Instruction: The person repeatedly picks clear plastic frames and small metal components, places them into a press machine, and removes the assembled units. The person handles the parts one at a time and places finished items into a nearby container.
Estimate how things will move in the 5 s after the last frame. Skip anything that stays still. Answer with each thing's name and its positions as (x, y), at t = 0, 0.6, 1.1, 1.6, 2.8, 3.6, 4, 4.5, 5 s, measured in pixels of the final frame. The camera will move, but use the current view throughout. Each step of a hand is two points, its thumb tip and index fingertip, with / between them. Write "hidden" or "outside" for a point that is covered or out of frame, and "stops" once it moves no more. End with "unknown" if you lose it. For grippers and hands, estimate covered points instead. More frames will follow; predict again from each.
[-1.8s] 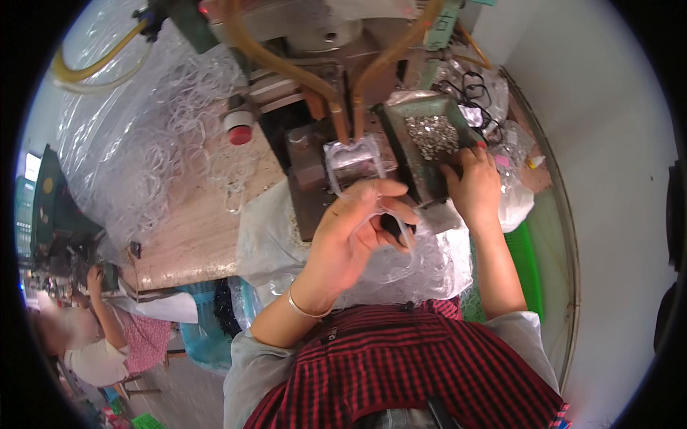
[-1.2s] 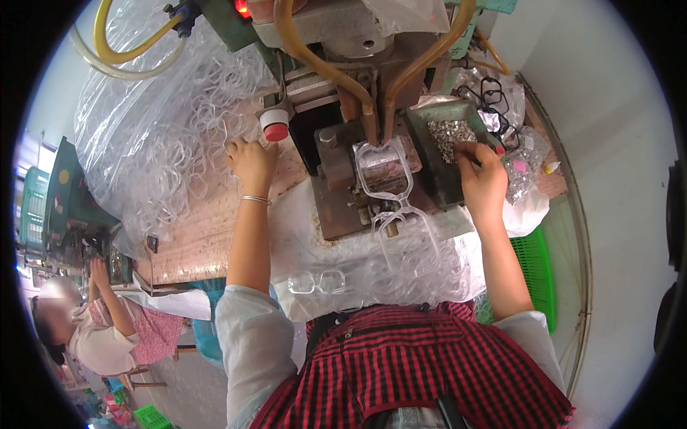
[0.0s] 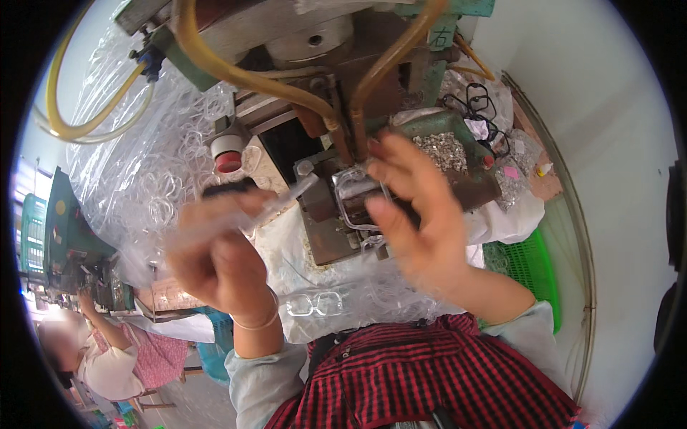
clear plastic eyeglass frame: (245, 217) (386, 228) (394, 233) (394, 233) hidden hidden hidden hidden hidden
clear plastic eyeglass frame: hidden hidden hidden (227, 166) (378, 245) (380, 235) stops
left hand: (224, 244)/(229, 219) (366, 258)/(390, 244) (208, 198)/(198, 179) (218, 172)/(214, 167) (383, 234)/(398, 244) (329, 262)/(327, 249) (276, 174)/(283, 167) (234, 176)/(240, 168) (180, 201)/(189, 164)
right hand: (379, 195)/(389, 143) (466, 174)/(467, 164) (452, 186)/(457, 184) (496, 188)/(497, 181) (448, 159)/(448, 140) (464, 185)/(466, 180) (458, 159)/(457, 156) (401, 152)/(410, 119) (359, 169)/(368, 124)

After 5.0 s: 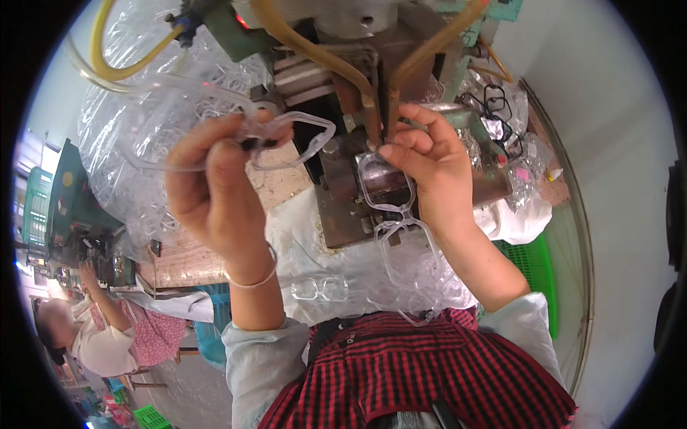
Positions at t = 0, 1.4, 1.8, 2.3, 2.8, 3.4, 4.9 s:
clear plastic eyeglass frame: (231, 134) (400, 215) (400, 215) (400, 215) hidden hidden hidden
clear plastic eyeglass frame: hidden hidden hidden (255, 179) (271, 235) (388, 212) (402, 215)
left hand: (209, 158)/(223, 123) (242, 177)/(245, 165) (254, 166)/(250, 163) (249, 179)/(259, 180) (283, 258)/(304, 236) (383, 241)/(392, 230) (232, 168)/(228, 156)
right hand: (385, 150)/(397, 110) (464, 164)/(461, 159) (487, 182)/(485, 174) (413, 143)/(415, 135) (389, 153)/(403, 108) (432, 163)/(428, 118) (495, 192)/(495, 185)

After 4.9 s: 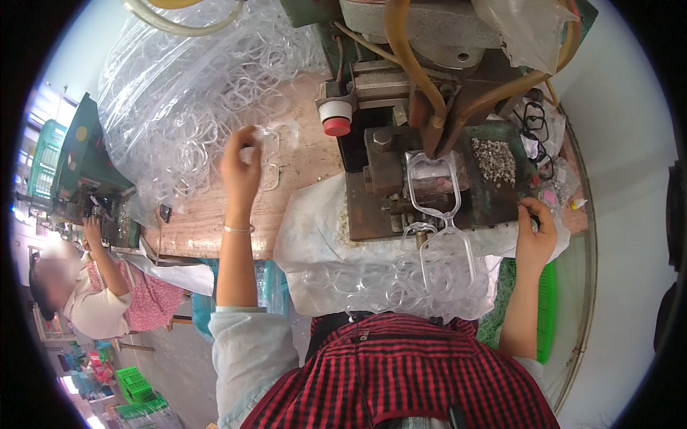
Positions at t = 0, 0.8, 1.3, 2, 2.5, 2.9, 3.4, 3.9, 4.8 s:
clear plastic eyeglass frame: (261, 145) (259, 146) (322, 129) (342, 154) (437, 217) (437, 221) (435, 218) (435, 218) hidden
left hand: (256, 145)/(254, 132) (258, 155)/(270, 107) (304, 146)/(325, 116) (334, 168)/(331, 153) (426, 243)/(448, 233) (429, 244)/(445, 230) (275, 146)/(251, 133) (255, 130)/(253, 126) (410, 232)/(421, 212)
right hand: (522, 210)/(523, 202) (435, 150)/(450, 111) (439, 148)/(451, 120) (446, 171)/(460, 126) (530, 169)/(529, 154) (496, 190)/(501, 184) (484, 164)/(485, 155) (494, 191)/(499, 176) (472, 202)/(488, 145)

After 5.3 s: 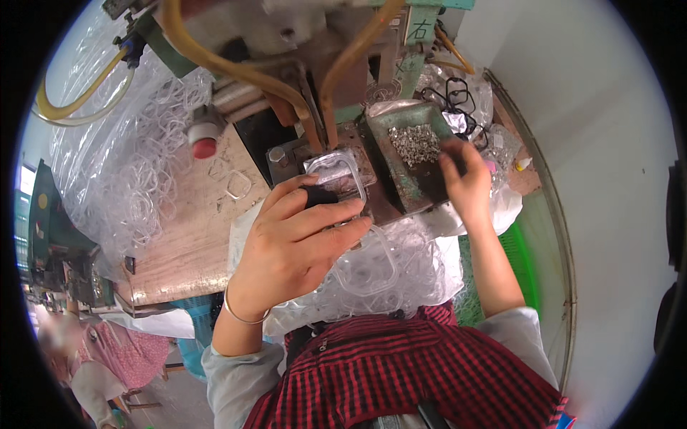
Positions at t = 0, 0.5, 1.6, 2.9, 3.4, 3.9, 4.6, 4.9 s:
clear plastic eyeglass frame: hidden hidden (194, 197) (357, 219) (356, 216) (356, 216) (346, 218) hidden
clear plastic eyeglass frame: hidden hidden hidden hidden hidden hidden (253, 234) (354, 218)
left hand: (341, 240)/(363, 223) (237, 221)/(223, 204) (190, 200)/(192, 175) (352, 267)/(358, 256) (213, 159)/(211, 155) (166, 128)/(170, 131) (256, 235)/(258, 219) (350, 239)/(364, 229)
right hand: (447, 155)/(449, 143) (439, 161)/(441, 156) (341, 153)/(356, 113) (441, 167)/(447, 163) (421, 154)/(419, 149) (364, 150)/(368, 125) (358, 181)/(365, 126) (430, 166)/(424, 155)

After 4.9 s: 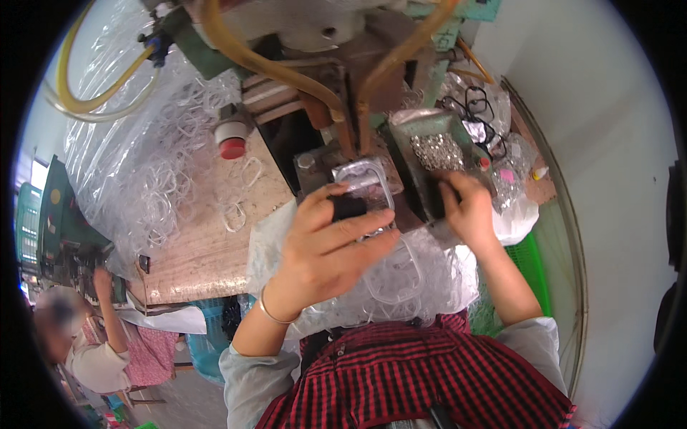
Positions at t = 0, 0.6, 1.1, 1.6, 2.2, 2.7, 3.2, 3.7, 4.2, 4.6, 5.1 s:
clear plastic eyeglass frame: hidden hidden (225, 211) (218, 180) (206, 151) (368, 265) (377, 229) stops
left hand: (375, 248)/(390, 238) (359, 269)/(372, 253) (224, 213)/(224, 206) (216, 184)/(219, 182) (196, 181)/(205, 152) (370, 287)/(384, 281) (370, 248)/(391, 239) (249, 250)/(239, 240) (240, 210)/(234, 208) (231, 191)/(229, 201) (231, 161)/(219, 193)
right hand: (450, 177)/(445, 167) (448, 180)/(451, 175) (444, 172)/(443, 163) (383, 158)/(378, 134) (363, 160)/(362, 119) (449, 180)/(447, 169) (456, 175)/(457, 167) (452, 181)/(453, 174) (471, 191)/(472, 182) (379, 157)/(381, 122) (361, 161)/(366, 119)

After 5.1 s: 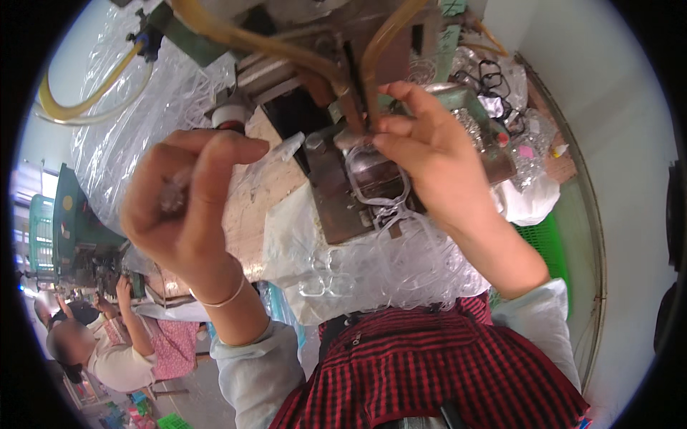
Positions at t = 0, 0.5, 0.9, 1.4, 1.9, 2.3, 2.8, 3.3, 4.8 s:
clear plastic eyeglass frame: (225, 174) (393, 221) (395, 209) (393, 212) (393, 212) (393, 212) (393, 212) hidden hidden
clear plastic eyeglass frame: hidden hidden hidden hidden hidden (239, 165) (246, 166) (385, 205) (392, 211)
left hand: (225, 146)/(216, 181) (444, 259)/(424, 259) (439, 256)/(435, 246) (245, 139)/(235, 129) (260, 147)/(255, 150) (242, 168)/(250, 159) (261, 165)/(251, 143) (388, 224)/(402, 215) (188, 248)/(208, 229)
right hand: (371, 138)/(375, 93) (469, 155)/(462, 144) (474, 162)/(474, 152) (475, 152)/(477, 145) (497, 177)/(496, 167) (385, 138)/(383, 116) (373, 147)/(372, 98) (455, 161)/(448, 148) (486, 162)/(484, 155)

